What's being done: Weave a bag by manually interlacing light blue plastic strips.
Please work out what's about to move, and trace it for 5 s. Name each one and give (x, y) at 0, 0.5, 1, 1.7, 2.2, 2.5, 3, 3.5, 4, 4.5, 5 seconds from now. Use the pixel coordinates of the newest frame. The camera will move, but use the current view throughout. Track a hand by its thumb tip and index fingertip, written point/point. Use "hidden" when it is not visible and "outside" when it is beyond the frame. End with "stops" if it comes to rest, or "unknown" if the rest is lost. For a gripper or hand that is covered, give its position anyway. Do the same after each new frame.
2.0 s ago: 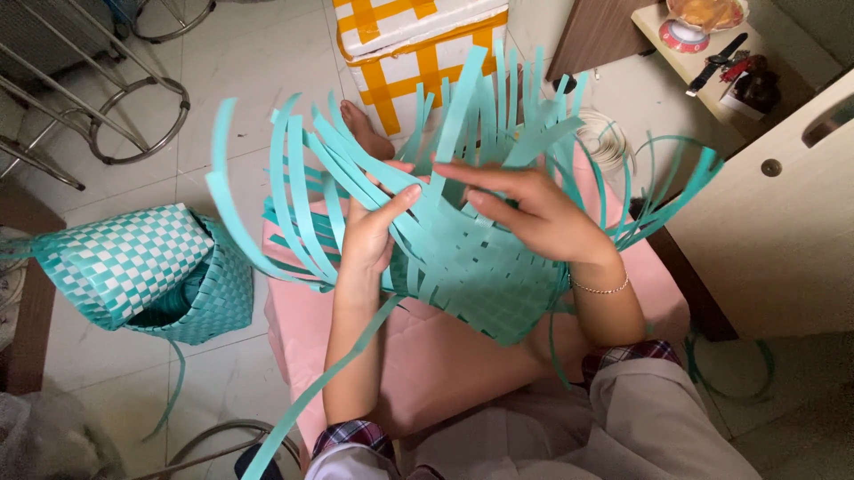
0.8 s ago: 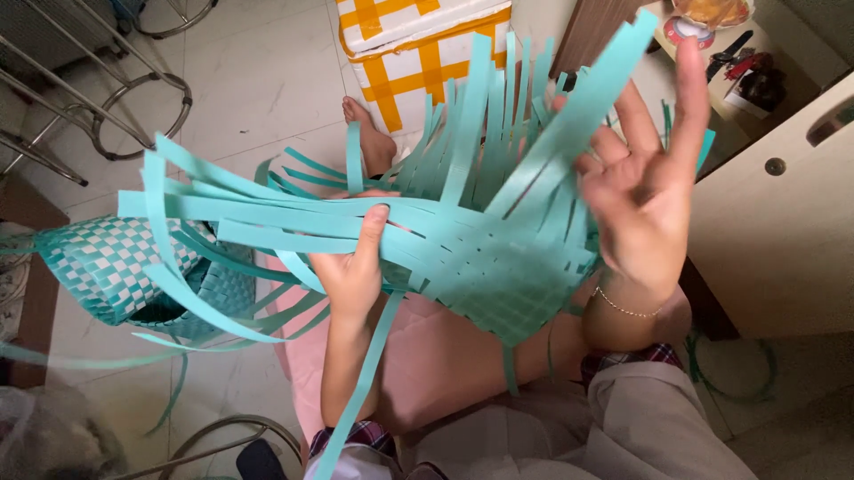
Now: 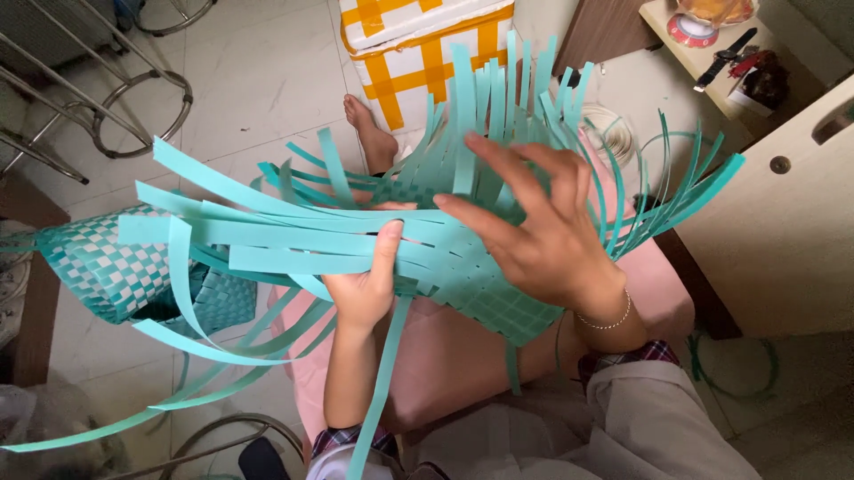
partly woven light blue plastic strip bag: (483, 253) (482, 253) (491, 234) (481, 232) (481, 230) (484, 222) (491, 212) (484, 219) (488, 220) stops
left hand: (394, 222)/(408, 214) (391, 221)/(404, 201) (460, 248)/(439, 234) (448, 236)/(441, 247) (444, 226)/(435, 213) (427, 212)/(427, 221) (432, 216)/(431, 190) (469, 227)/(463, 197) (473, 227)/(470, 206) (470, 238)/(467, 231) (475, 239)/(472, 217)
right hand: (496, 206)/(440, 195) (484, 205)/(479, 194) (511, 158)/(506, 146) (495, 209)/(519, 176) (501, 190)/(522, 184) (513, 175)/(529, 168) (533, 153)/(544, 148) (514, 171)/(528, 164) (514, 172)/(534, 166) (510, 183)/(526, 173) (507, 184)/(519, 173)

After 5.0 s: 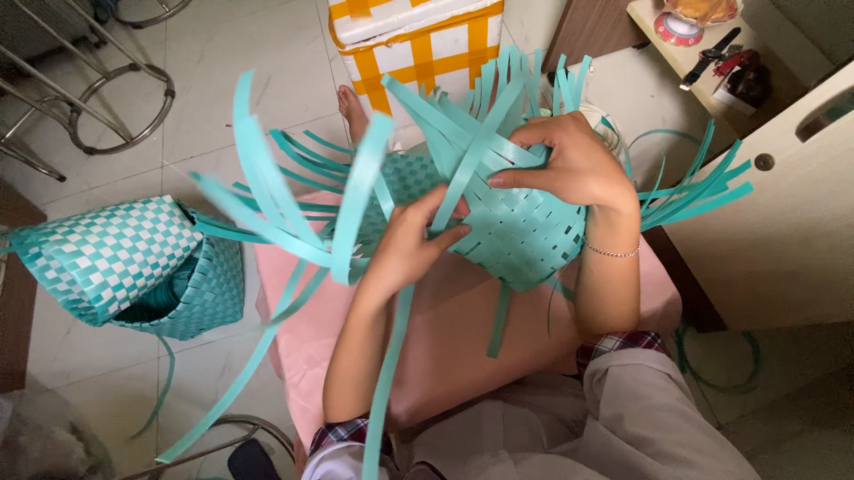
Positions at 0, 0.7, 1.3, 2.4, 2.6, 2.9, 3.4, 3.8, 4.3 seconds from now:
partly woven light blue plastic strip bag: (483, 213) (485, 213) (484, 206) (472, 193) (480, 207) (480, 212) (488, 193) (491, 185) (494, 180)
left hand: (467, 233)/(464, 211) (465, 231)/(467, 213) (455, 196)/(434, 146) (418, 185)/(407, 157) (440, 191)/(442, 166) (473, 254)/(461, 150) (452, 222)/(436, 152) (452, 211)/(432, 219) (393, 188)/(378, 190)
right hand: (498, 179)/(510, 167) (499, 177)/(511, 166) (497, 154)/(519, 142) (490, 201)/(497, 115) (488, 165)/(491, 113) (482, 180)/(477, 155) (513, 138)/(519, 111) (541, 96)/(529, 89) (537, 101)/(535, 112)

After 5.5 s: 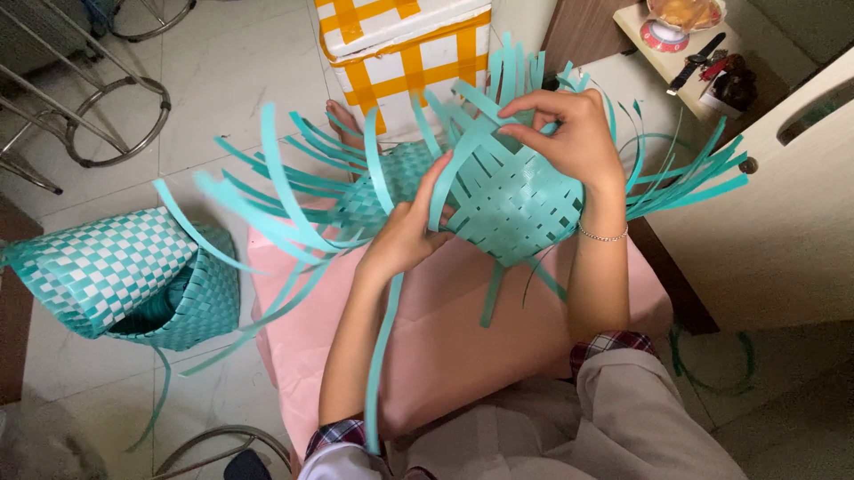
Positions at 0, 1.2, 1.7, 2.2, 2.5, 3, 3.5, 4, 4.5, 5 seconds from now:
left hand: (448, 238)/(448, 151) (456, 251)/(452, 167) (464, 240)/(456, 152) (471, 233)/(444, 146) (473, 234)/(444, 146) (477, 236)/(452, 151) (487, 247)/(461, 161) (484, 233)/(457, 156) (470, 215)/(432, 149) (477, 223)/(436, 150)
right hand: (498, 127)/(503, 118) (515, 108)/(524, 125) (503, 109)/(513, 125) (497, 117)/(503, 128) (494, 119)/(502, 128) (486, 123)/(497, 133) (491, 127)/(493, 131) (493, 127)/(494, 128) (485, 135)/(490, 139) (486, 135)/(492, 138)

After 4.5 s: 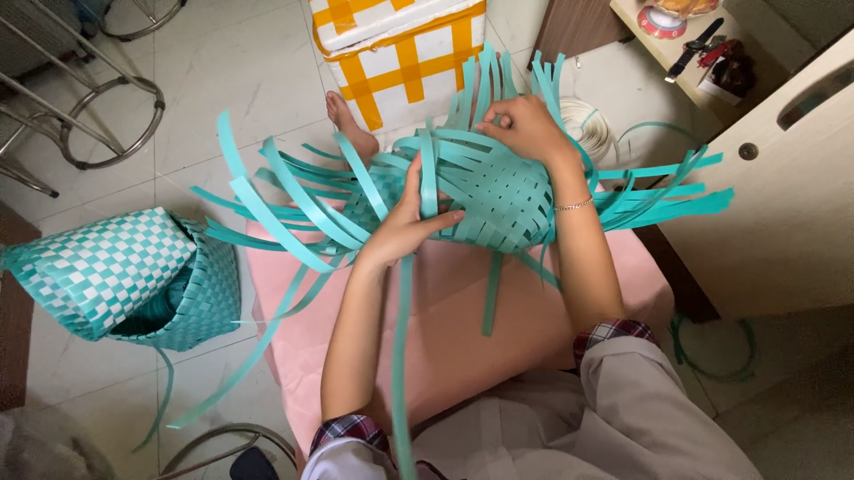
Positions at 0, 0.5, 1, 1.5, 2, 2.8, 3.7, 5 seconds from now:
left hand: (466, 209)/(426, 143) (473, 216)/(430, 144) (476, 230)/(431, 144) (476, 227)/(430, 143) (474, 225)/(430, 146) (469, 213)/(422, 141) (453, 201)/(438, 151) (459, 215)/(454, 170)
right hand: (480, 128)/(485, 132) (480, 128)/(487, 130) (479, 140)/(486, 143) (480, 140)/(486, 142) (478, 141)/(483, 142) (477, 132)/(485, 132) (480, 127)/(489, 131) (561, 116)/(563, 114)

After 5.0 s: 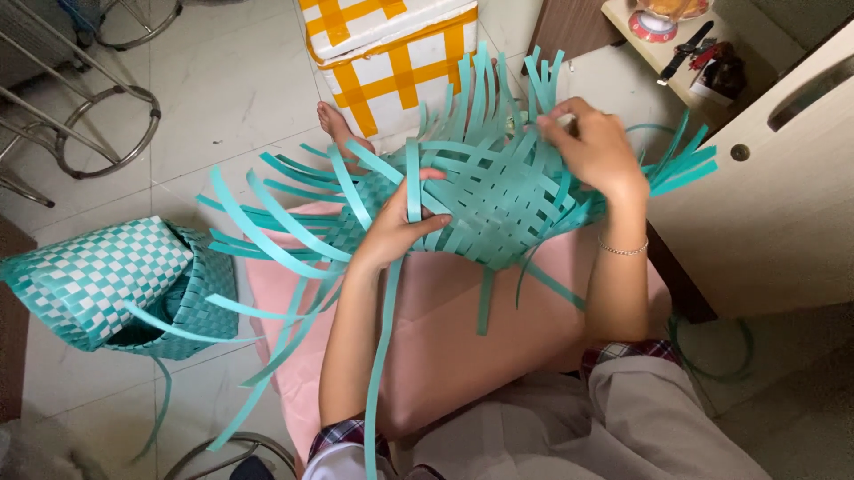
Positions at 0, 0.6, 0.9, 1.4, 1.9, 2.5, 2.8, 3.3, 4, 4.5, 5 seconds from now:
partly woven light blue plastic strip bag: (470, 197) (460, 192) (473, 185) (475, 176) (474, 177) (472, 182) (473, 181) (469, 188) (464, 193) (461, 186) (457, 191)
left hand: (451, 219)/(445, 175) (453, 209)/(440, 170) (442, 203)/(424, 169) (429, 223)/(387, 181) (397, 177)/(276, 168) (474, 213)/(464, 210) (479, 225)/(467, 220) (472, 234)/(465, 229) (431, 308)/(434, 277) (420, 222)/(413, 233) (334, 173)/(249, 174)
right hand: (550, 120)/(552, 119) (478, 128)/(505, 156) (490, 112)/(531, 137) (509, 94)/(558, 116) (497, 101)/(547, 124) (489, 107)/(537, 129) (486, 110)/(537, 130) (473, 123)/(518, 148) (475, 118)/(516, 145) (484, 110)/(527, 138) (479, 115)/(522, 139)

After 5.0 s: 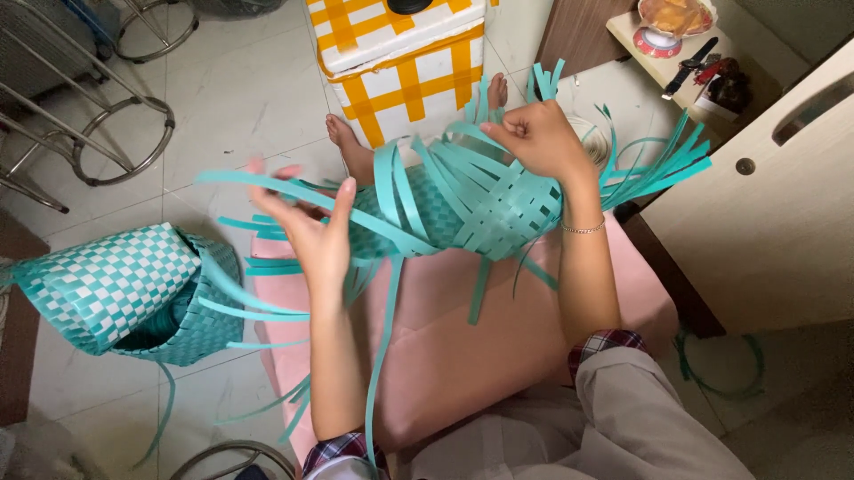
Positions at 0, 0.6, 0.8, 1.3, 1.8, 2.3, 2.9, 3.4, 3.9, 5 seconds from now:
partly woven light blue plastic strip bag: (464, 200) (465, 198) (468, 196) (466, 195) (469, 196) (470, 197) (465, 197) (466, 200) (458, 208) (447, 217)
left hand: (347, 181)/(266, 181) (470, 252)/(458, 252) (457, 248)/(457, 248) (475, 244)/(471, 230) (459, 242)/(463, 230) (469, 240)/(450, 216) (392, 215)/(402, 223) (353, 235)/(364, 238) (369, 210)/(375, 205) (461, 215)/(449, 206)
right hand: (486, 128)/(527, 151) (482, 125)/(520, 146) (487, 125)/(524, 145) (493, 121)/(528, 140) (498, 119)/(513, 133) (508, 108)/(512, 109) (516, 91)/(523, 105) (523, 90)/(529, 102) (496, 114)/(496, 129) (484, 117)/(489, 130)

